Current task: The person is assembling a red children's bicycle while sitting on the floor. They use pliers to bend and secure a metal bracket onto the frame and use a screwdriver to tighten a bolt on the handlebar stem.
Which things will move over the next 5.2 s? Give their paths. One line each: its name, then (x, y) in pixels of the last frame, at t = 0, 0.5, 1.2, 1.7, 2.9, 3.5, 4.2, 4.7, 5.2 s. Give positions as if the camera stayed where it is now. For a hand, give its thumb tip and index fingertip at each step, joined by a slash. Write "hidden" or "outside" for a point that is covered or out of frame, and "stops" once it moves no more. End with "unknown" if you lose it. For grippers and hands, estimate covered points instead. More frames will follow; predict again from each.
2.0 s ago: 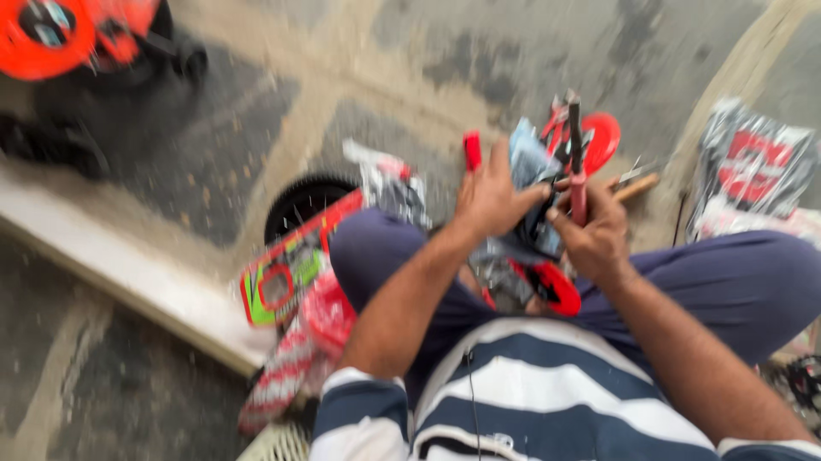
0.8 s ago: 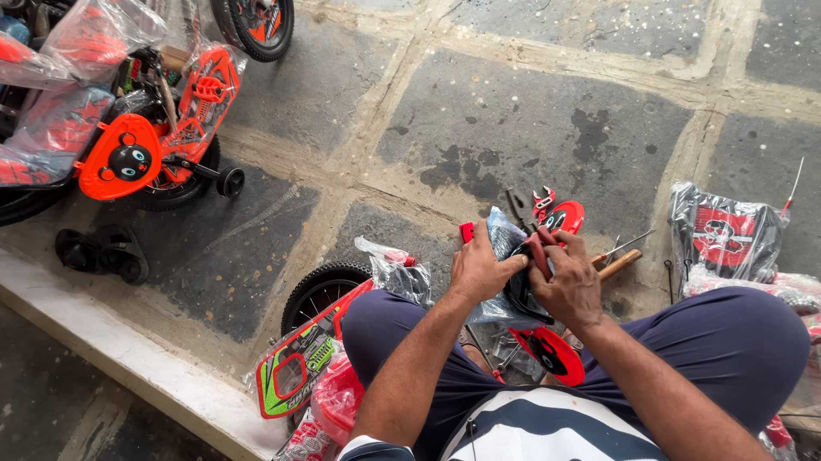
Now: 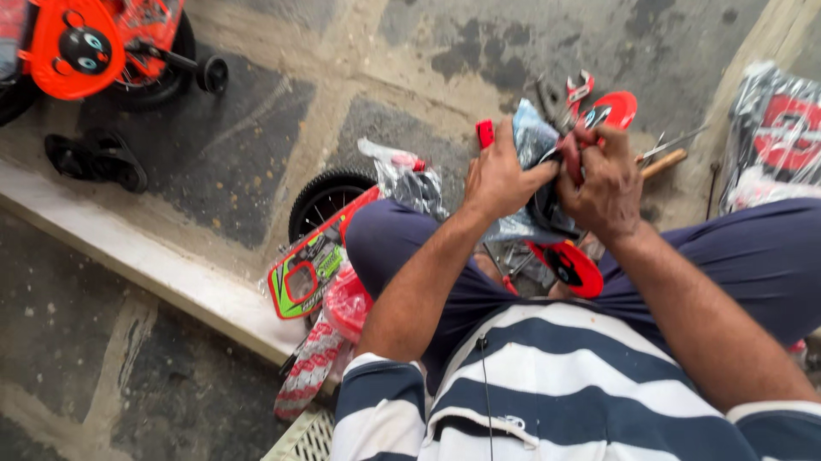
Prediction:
plastic-wrapped bicycle rear seat with black frame and red panda guards: (541, 179) (540, 178) (544, 176) (540, 174) (547, 176) (554, 177) (556, 177) (559, 184) (561, 192)
pliers with pink-red handles: (567, 134) (571, 136) (595, 178) (580, 186) (645, 217) (632, 219) (638, 194) (650, 203) (661, 211)
left hand: (552, 165)/(505, 116) (551, 166)/(502, 116) (552, 163)/(504, 115) (548, 162)/(500, 113) (553, 156)/(501, 105) (560, 157)/(510, 99) (564, 154)/(521, 111) unknown
right hand: (565, 159)/(577, 145) (566, 169)/(580, 162) (580, 217)/(572, 196) (575, 232)/(568, 214) (668, 263)/(657, 222) (657, 254)/(667, 218) (681, 221)/(659, 178) unknown

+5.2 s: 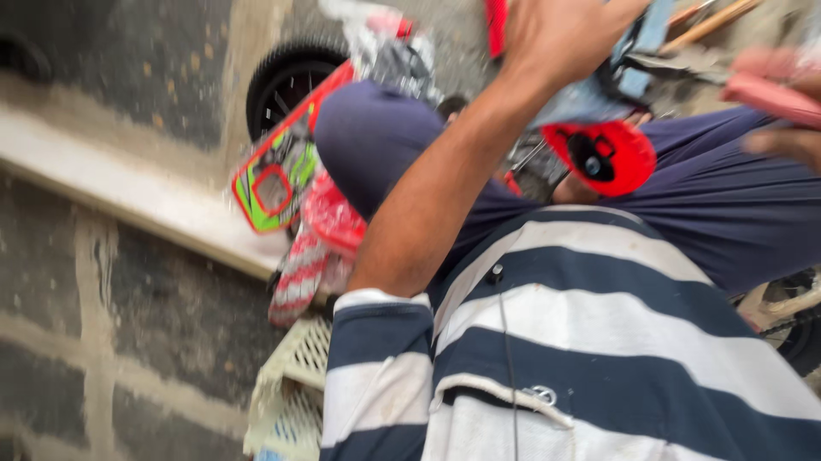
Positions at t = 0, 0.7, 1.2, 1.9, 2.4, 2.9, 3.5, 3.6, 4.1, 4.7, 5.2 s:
plastic-wrapped bicycle rear seat with black frame and red panda guards: (611, 64) (613, 38) (617, 32) (618, 31) (619, 34) (613, 35) (620, 42) stops
pliers with pink-red handles: (731, 85) (741, 54) (737, 73) (761, 57) (775, 50) (762, 44) (748, 58) (748, 57) (744, 67) (759, 61) outside
left hand: outside (625, 7)/outside (627, 3)/outside (629, 2)/outside (628, 5)/outside (626, 6)/outside (638, 8)/outside stops
right hand: (728, 143)/(723, 92) (751, 90)/(783, 24) (754, 143)/(783, 96) (778, 115)/(800, 77) (748, 92)/outside (750, 90)/outside (788, 106)/(814, 63) (785, 100)/outside (790, 119)/outside outside/(802, 69) outside

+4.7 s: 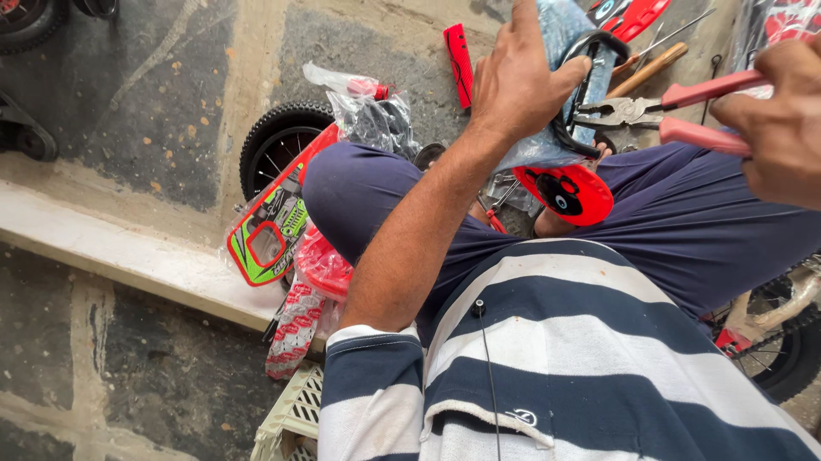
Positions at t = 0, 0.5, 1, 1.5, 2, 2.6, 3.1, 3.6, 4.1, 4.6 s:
plastic-wrapped bicycle rear seat with black frame and red panda guards: (571, 87) (571, 92) (567, 93) (494, 105) (491, 119) (490, 109) (500, 115) (473, 114) (475, 132) (491, 132)
pliers with pink-red handles: (663, 113) (696, 57) (684, 72) (630, 101) (567, 79) (567, 79) (567, 79) (567, 79) (567, 79) hidden
left hand: (579, 61)/outside (581, 65)/outside (570, 67)/outside (472, 87)/(469, 65) (487, 76)/(467, 74) (467, 96)/(462, 81) (477, 102)/(473, 75) (455, 88)/(444, 73) (457, 108)/(452, 93) (470, 101)/(434, 61)
right hand: (748, 143)/(725, 105) (762, 61)/(763, 9) (727, 129)/(728, 90) (642, 153)/(650, 131) (601, 144)/(610, 126) (532, 193)/(518, 186) (519, 177)/(502, 166) (551, 150)/(553, 147) (589, 106)/(577, 100) (572, 87)/(557, 73)

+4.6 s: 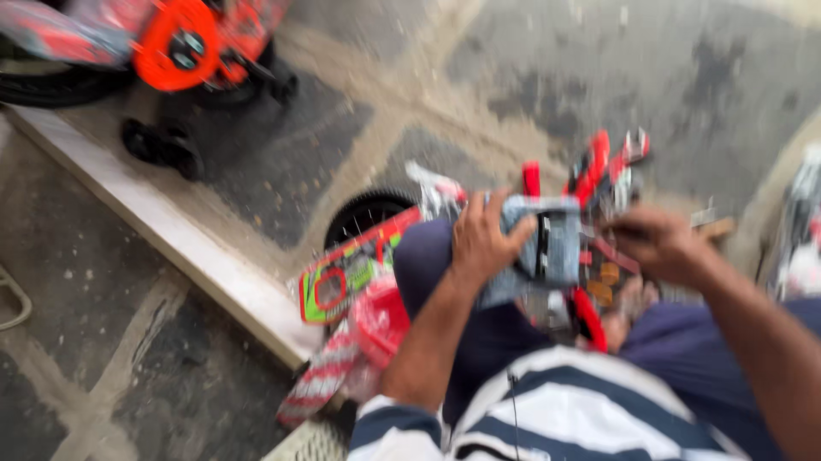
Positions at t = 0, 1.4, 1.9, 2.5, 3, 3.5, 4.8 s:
small steel wrench: (603, 228) (589, 239) (572, 220) (577, 229) (581, 236) (582, 259) (584, 261)
left hand: (531, 218)/(512, 185) (534, 222)/(534, 205) stops
right hand: (609, 235)/(599, 221) (599, 247)/(592, 229) (574, 222)/(576, 196) (567, 317)/(557, 291) (598, 208)/(608, 211) (583, 265)/(606, 267) (590, 260)/(587, 274)

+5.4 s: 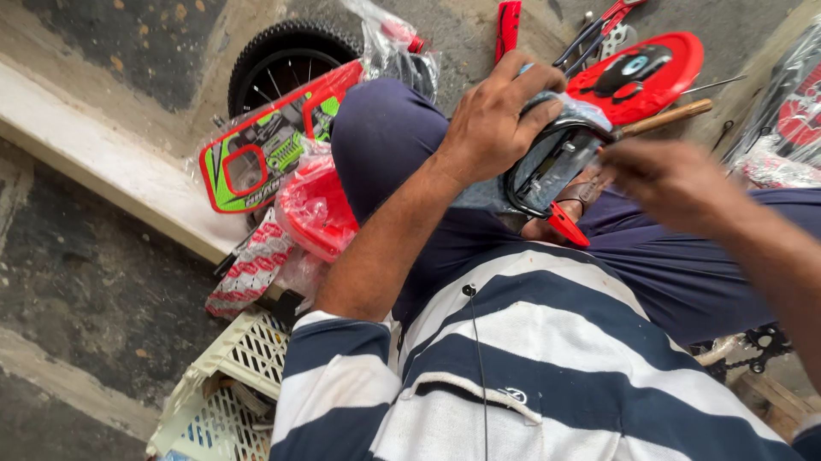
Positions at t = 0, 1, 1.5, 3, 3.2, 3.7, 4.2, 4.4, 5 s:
small steel wrench: (598, 154) (577, 150) (575, 153) (582, 154) (579, 154) (580, 160) (573, 160) (571, 162) (578, 160)
right hand: (606, 170)/(597, 162) (584, 152)/(630, 144) (579, 153)/(593, 159) (588, 154)/(624, 140) (586, 157)/(630, 155) (585, 159)/(591, 175) (584, 162)/(576, 182) (578, 162)/(566, 187) (584, 161)/(603, 163)

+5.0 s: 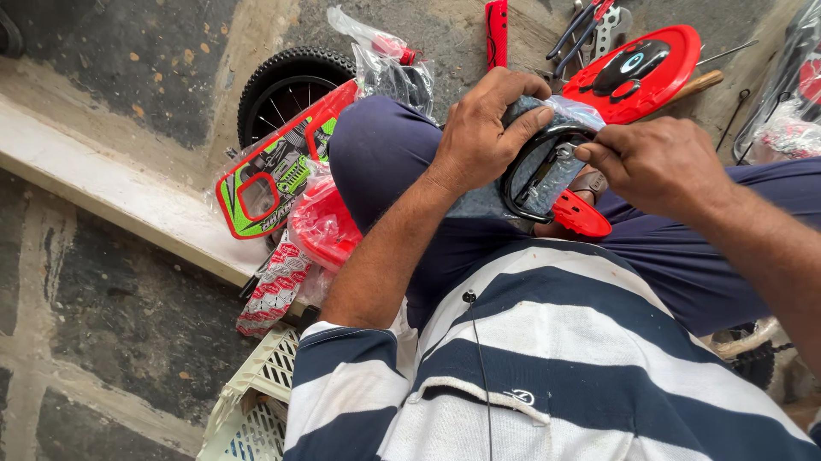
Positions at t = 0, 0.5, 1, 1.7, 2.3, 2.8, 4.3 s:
plastic-wrapped bicycle rear seat with black frame and red panda guards: (546, 156) (552, 157) (557, 149) stops
small steel wrench: (575, 152) (594, 149) (589, 166) (582, 187) (573, 186) (565, 185) (561, 186)
left hand: (548, 111)/(543, 93) (556, 107)/(551, 89) (576, 100)/(568, 81) (564, 91)/(559, 74) (575, 97)/(567, 81) (574, 96)/(567, 85) (568, 94)/(566, 83)
right hand: (580, 154)/(602, 152) (603, 158)/(615, 155) (593, 188)/(604, 171) (584, 192)/(597, 203) (581, 181)/(603, 173) (572, 186)/(586, 182) (570, 184)/(583, 185)

